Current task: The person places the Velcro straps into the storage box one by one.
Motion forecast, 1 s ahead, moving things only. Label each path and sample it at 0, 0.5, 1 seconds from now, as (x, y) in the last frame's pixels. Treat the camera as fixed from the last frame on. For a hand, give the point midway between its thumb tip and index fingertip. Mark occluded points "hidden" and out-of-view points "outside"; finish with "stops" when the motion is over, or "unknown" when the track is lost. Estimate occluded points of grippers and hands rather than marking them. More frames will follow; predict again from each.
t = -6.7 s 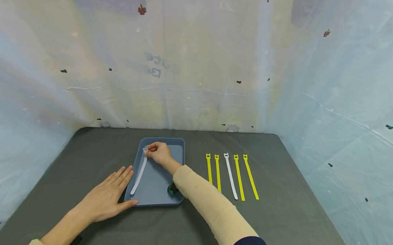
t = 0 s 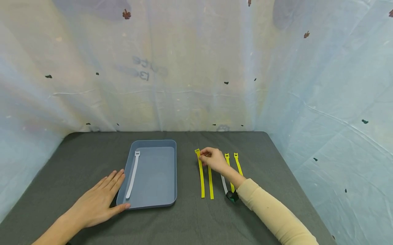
yellow Velcro strap: (201, 174) (200, 171) (191, 163)
right hand: (196, 157) (195, 153) (189, 145)

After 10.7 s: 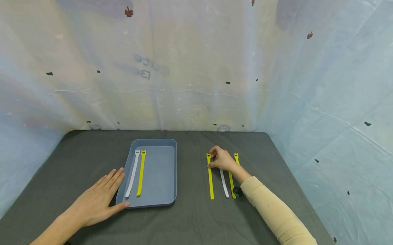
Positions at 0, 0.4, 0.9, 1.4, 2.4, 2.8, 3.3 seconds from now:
yellow Velcro strap: (211, 176) (210, 176) (210, 175) (210, 174) (205, 167) (197, 166) (185, 163)
right hand: (206, 161) (206, 160) (206, 163) (206, 162) (201, 153) (193, 150) (182, 147)

